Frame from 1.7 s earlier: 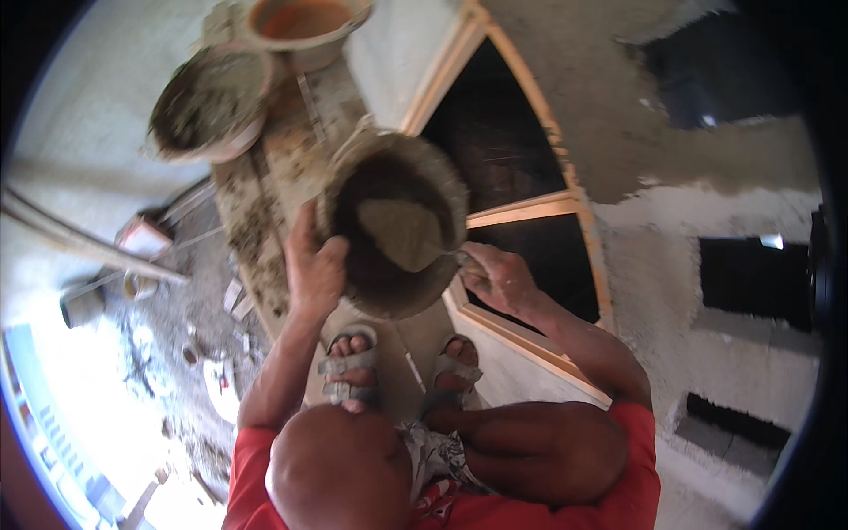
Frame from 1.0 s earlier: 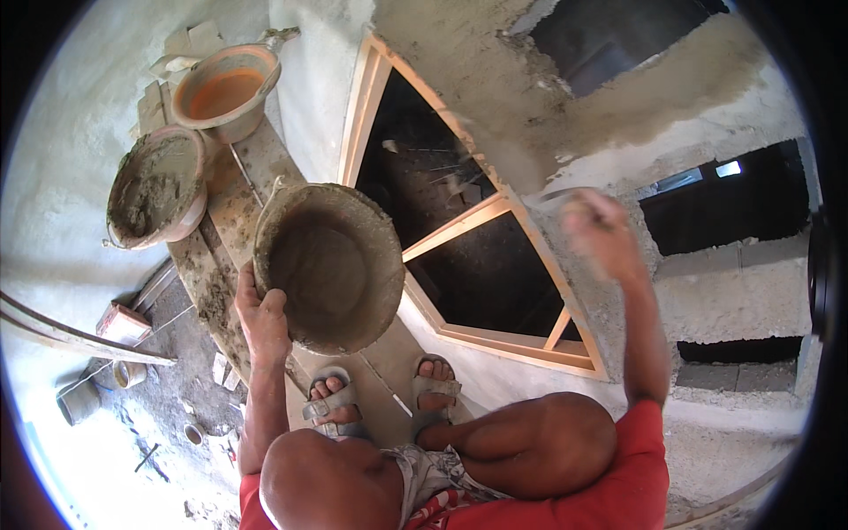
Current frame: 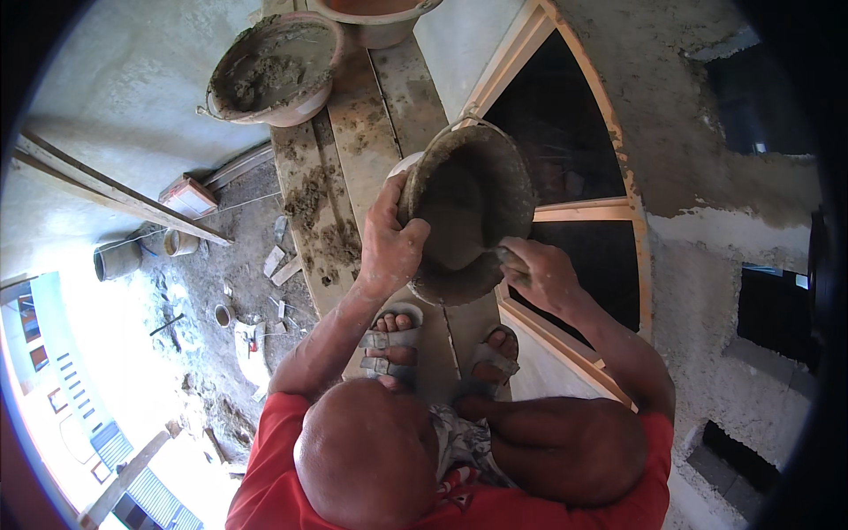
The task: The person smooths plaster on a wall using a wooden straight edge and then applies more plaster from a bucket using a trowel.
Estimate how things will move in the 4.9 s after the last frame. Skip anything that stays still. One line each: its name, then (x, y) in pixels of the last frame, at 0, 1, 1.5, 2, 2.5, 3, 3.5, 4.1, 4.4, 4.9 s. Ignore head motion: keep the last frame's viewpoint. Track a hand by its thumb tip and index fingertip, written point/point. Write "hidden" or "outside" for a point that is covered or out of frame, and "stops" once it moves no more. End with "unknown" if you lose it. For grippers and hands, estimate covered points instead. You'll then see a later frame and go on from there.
white mortar-coated bucket: (466, 212) (457, 205) (468, 209) (471, 209) (458, 205) (444, 201) (454, 205) (466, 212) (460, 204) (444, 199)
wooden-handled trowel: (464, 241) (716, 208) (526, 221) (469, 244) (488, 212) (572, 159) (526, 215) (463, 243) (477, 215) (524, 171)
left hand: (418, 226)/(422, 175) (398, 215)/(404, 168) (415, 217)/(420, 171) (422, 219)/(425, 168) (401, 211)/(400, 165) (385, 210)/(390, 165) (407, 208)/(406, 161) (419, 221)/(423, 172) (405, 211)/(403, 165) (381, 214)/(381, 170)
right hand: (506, 271)/(502, 244) (720, 249)/(724, 228) (579, 271)/(576, 244) (507, 274)/(502, 249) (529, 253)/(531, 225) (638, 221)/(633, 200) (591, 255)/(589, 224) (507, 272)/(504, 244) (523, 254)/(525, 227) (603, 227)/(604, 179)

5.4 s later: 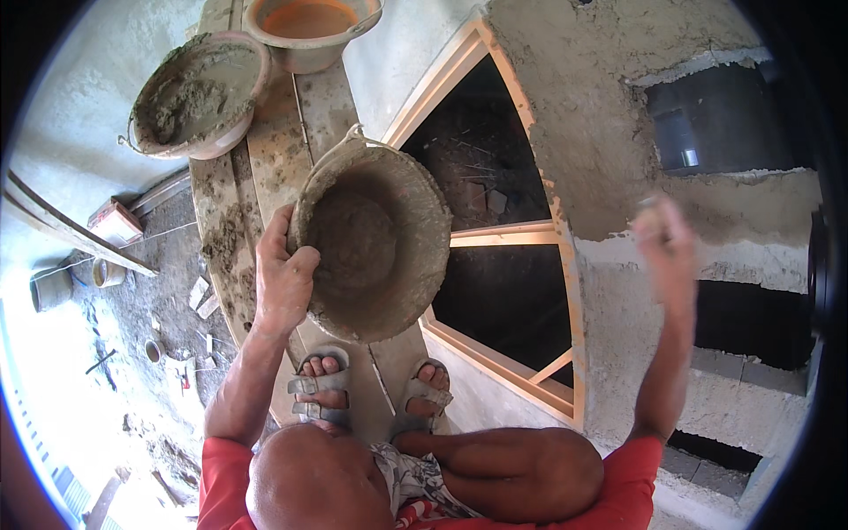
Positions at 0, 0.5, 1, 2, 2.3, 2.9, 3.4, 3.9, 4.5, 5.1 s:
white mortar-coated bucket: (371, 241) (389, 255) (388, 245) (367, 237) (375, 240) (400, 248) (384, 249) (378, 240) (384, 238) (369, 231)
wooden-handled trowel: (645, 199) (419, 262) (402, 264) (657, 117) (462, 230) (417, 276) (400, 258) (472, 209) (723, 73) (415, 182)
left hand: (307, 254)/(303, 206) (357, 264)/(361, 208) (330, 256)/(329, 209) (303, 254)/(305, 202) (324, 253)/(317, 200) (365, 264)/(365, 204) (337, 256)/(341, 204) (318, 249)/(319, 200) (323, 249)/(322, 200) (317, 232)/(323, 188)
right hand: (635, 228)/(639, 204) (460, 286)/(448, 264) (447, 301)/(446, 276) (666, 166)/(672, 153) (530, 276)/(525, 240) (439, 302)/(430, 279) (446, 294)/(448, 270) (545, 280)/(560, 232) (736, 131)/(732, 121) (477, 233)/(457, 200)

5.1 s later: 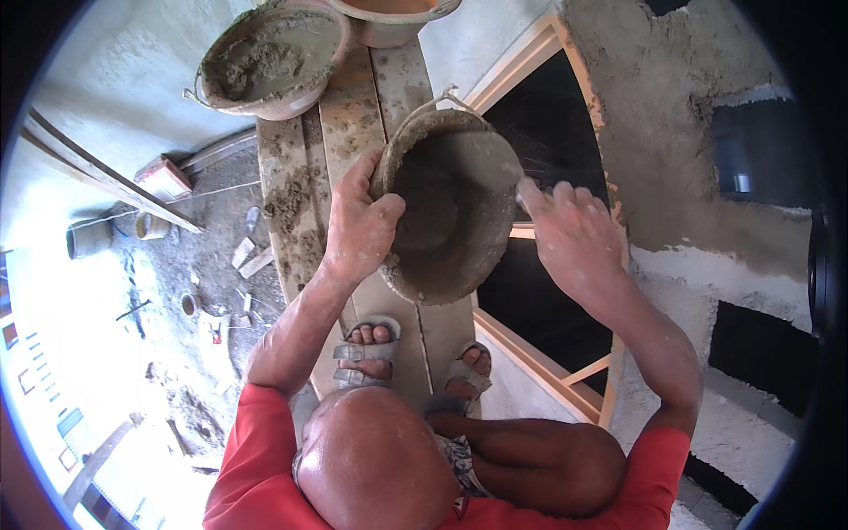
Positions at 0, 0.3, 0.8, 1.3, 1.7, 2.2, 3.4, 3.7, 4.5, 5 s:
white mortar-coated bucket: (447, 207) (446, 187) (463, 184) (437, 157) (373, 158) (373, 155) (423, 142) (403, 139) (389, 138) (430, 128)
wooden-handled trowel: (493, 166) (459, 193) (477, 213) (460, 184) (502, 133) (707, 105) (446, 168) (464, 148) (700, 68) (491, 111)
left hand: (395, 201)/(403, 160) (391, 181)/(403, 137) (415, 184)/(430, 130) (377, 168)/(379, 116) (315, 183)/(309, 132) (318, 178)/(314, 126) (369, 152)/(367, 99) (348, 156)/(343, 107) (337, 156)/(335, 105) (391, 141)/(397, 83)
right hand: (547, 223)/(531, 188) (507, 235)/(488, 205) (499, 239)/(498, 218) (508, 224)/(516, 205) (577, 191)/(587, 159) (716, 137)/(716, 128) (493, 208)/(498, 185) (516, 197)/(523, 169) (710, 110)/(711, 101) (524, 166)/(507, 137)

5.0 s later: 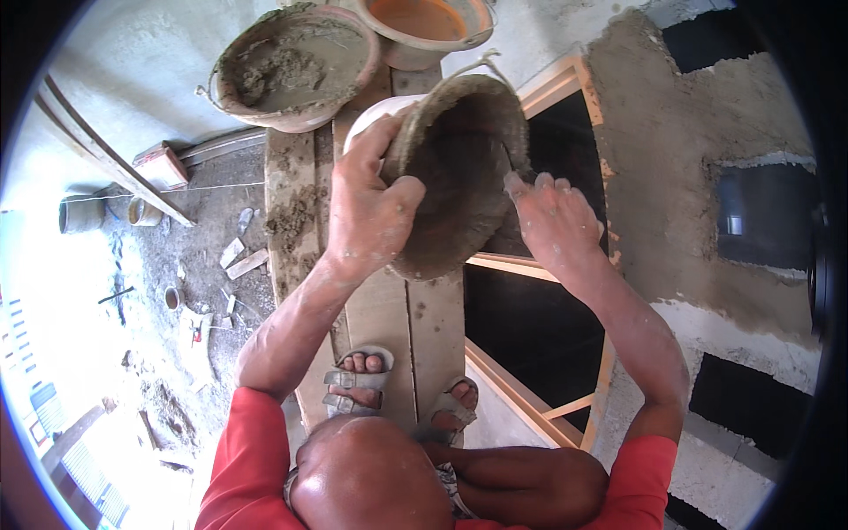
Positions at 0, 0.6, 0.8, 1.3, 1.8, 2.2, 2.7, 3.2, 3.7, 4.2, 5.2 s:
white mortar-coated bucket: (450, 176) (445, 160) (418, 164) (404, 158) (423, 157) (455, 160) (443, 157) (404, 157) (405, 152) (426, 150) (436, 143)
wooden-handled trowel: (505, 156) (456, 178) (472, 156) (593, 93) (524, 165) (480, 187) (449, 174) (536, 85) (664, 53) (498, 154) (460, 161)
left hand: (409, 185)/(422, 123) (383, 171)/(385, 114) (360, 176)/(357, 125) (345, 174)/(346, 124) (379, 165)/(384, 110) (415, 179)/(424, 110) (384, 169)/(390, 106) (350, 180)/(350, 126) (352, 175)/(352, 121) (389, 165)/(393, 107) (379, 166)/(379, 106)
right hand: (531, 215)/(517, 184) (499, 227)/(505, 204) (520, 210)/(529, 186) (637, 134)/(634, 133) (594, 210)/(586, 176) (512, 222)/(504, 192) (490, 224)/(496, 200) (587, 147)/(595, 120) (667, 91)/(667, 95) (566, 194)/(552, 161) (508, 211)/(511, 184)

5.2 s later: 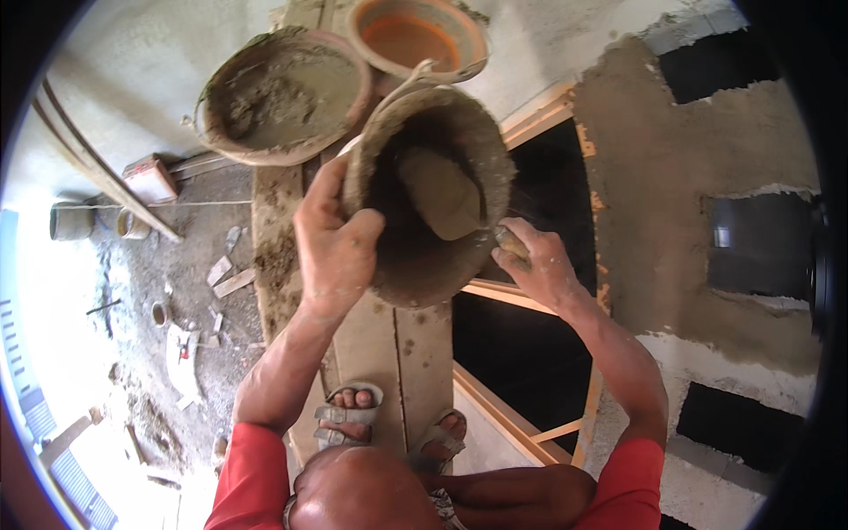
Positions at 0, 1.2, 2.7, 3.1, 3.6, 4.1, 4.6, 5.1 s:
white mortar-coated bucket: (428, 195) (408, 198) (423, 209) (411, 207) (425, 208) (471, 224) (496, 229) (444, 206)
wooden-handled trowel: (450, 203) (559, 158) (515, 166) (570, 19) (664, 187) (524, 193) (469, 268) (481, 195)
left hand: (369, 219)/(369, 153) (362, 229)/(360, 165) (362, 231)/(361, 173) (349, 232)/(347, 175) (368, 233)/(369, 172) (411, 249)/(427, 171) (432, 291)/(470, 208) (376, 240)/(369, 174)
right hand: (499, 254)/(502, 226) (607, 213)/(601, 187) (555, 238)/(571, 206) (640, 120)/(620, 88) (664, 219)/(665, 195) (544, 251)/(534, 219) (464, 290)/(466, 257) (519, 264)/(527, 229)

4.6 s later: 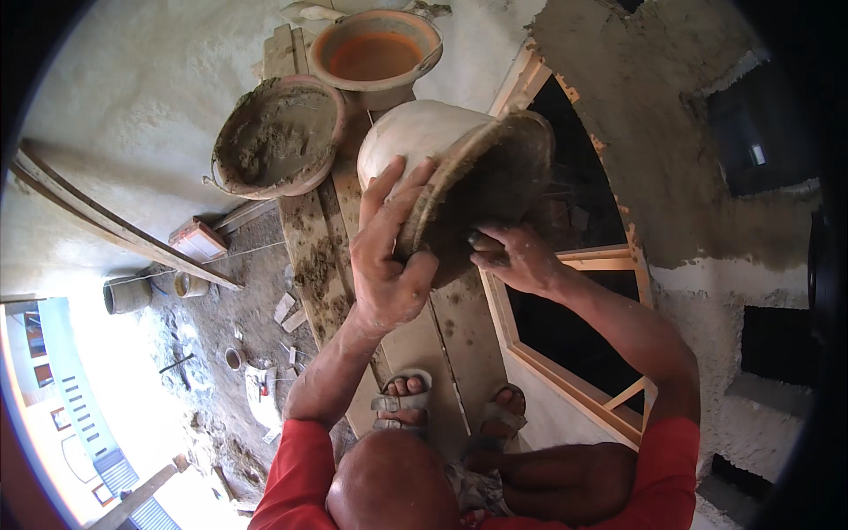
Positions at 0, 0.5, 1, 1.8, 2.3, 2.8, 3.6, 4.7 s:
white mortar-coated bucket: (457, 185) (426, 183) (403, 188) (414, 193) (476, 212) (490, 232) (521, 230) (450, 185)
wooden-handled trowel: (477, 236) (459, 165) (448, 8) (558, 133) (500, 187) (506, 242) (554, 195) (513, 194)
left hand: (418, 255)/(426, 175) (374, 227)/(356, 175) (357, 231)/(343, 189) (367, 234)/(355, 187) (414, 242)/(412, 179) (418, 249)/(423, 187) (473, 265)/(490, 176) (385, 217)/(368, 156)
right hand: (476, 257)/(472, 227) (513, 217)/(513, 183) (554, 78)/(551, 33) (607, 197)/(598, 164) (546, 244)/(533, 214) (550, 284)/(532, 254) (574, 242)/(568, 214) (575, 262)/(582, 219)

